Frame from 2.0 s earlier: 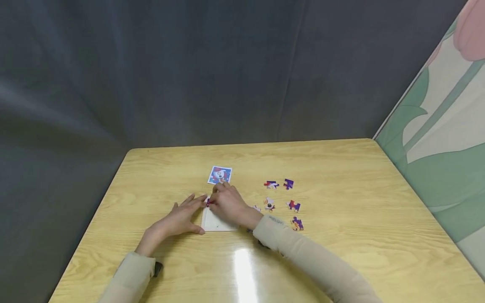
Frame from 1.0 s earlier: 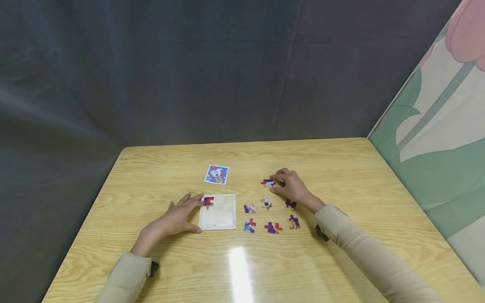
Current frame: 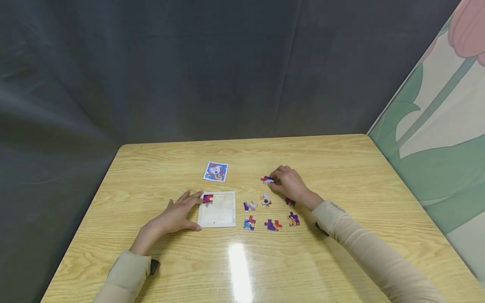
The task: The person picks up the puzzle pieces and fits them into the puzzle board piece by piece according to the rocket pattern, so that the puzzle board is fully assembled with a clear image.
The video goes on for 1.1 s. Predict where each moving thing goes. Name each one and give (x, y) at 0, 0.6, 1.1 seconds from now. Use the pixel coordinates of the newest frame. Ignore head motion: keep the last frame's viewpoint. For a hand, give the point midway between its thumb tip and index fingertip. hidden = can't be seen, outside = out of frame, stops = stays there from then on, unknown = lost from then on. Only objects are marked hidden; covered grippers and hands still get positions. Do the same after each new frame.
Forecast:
red, white and navy edge puzzle piece: (268, 180) (267, 180) (255, 182)
right hand: (275, 182) (273, 182) (261, 184)

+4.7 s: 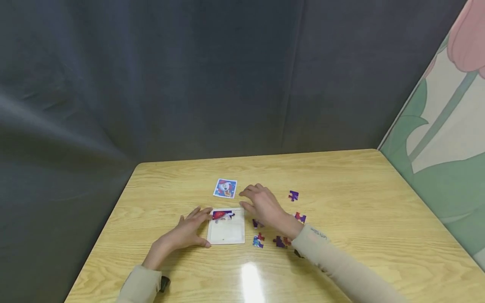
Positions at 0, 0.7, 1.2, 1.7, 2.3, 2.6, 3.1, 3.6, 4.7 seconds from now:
dark purple corner puzzle piece: (293, 195) (294, 195) (294, 195) (293, 195) (294, 195) (287, 195) (272, 197) (248, 204) (237, 213)
right hand: (246, 200) (301, 198) (300, 196) (300, 197) (299, 197) (293, 198) (277, 200) (253, 207) (242, 216)

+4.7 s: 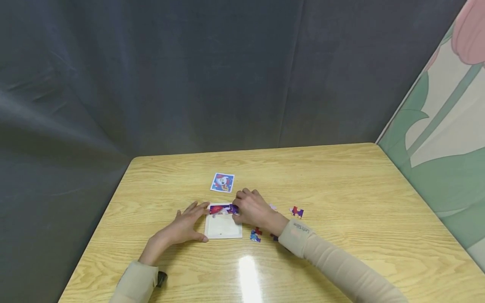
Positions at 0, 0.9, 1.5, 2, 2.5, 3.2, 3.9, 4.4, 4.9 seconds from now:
white and purple edge puzzle piece: (256, 217) (256, 217) (256, 217) (256, 217) (257, 217) (254, 216) (235, 214) stops
right hand: (239, 211) (244, 200) (264, 213) (262, 216) (263, 218) (259, 216) (239, 215) (242, 216) (243, 217)

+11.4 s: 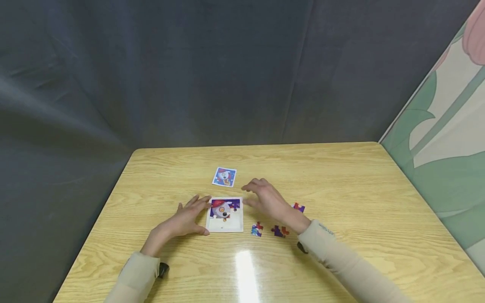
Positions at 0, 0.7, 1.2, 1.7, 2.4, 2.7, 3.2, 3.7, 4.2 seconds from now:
red and violet edge puzzle piece: (299, 208) (299, 208) (299, 206) (299, 207) (298, 208) (293, 206) (271, 203) (250, 203) (238, 206)
right hand: (249, 197) (305, 208) (305, 207) (305, 209) (302, 210) (298, 209) (275, 205) (254, 206) (242, 210)

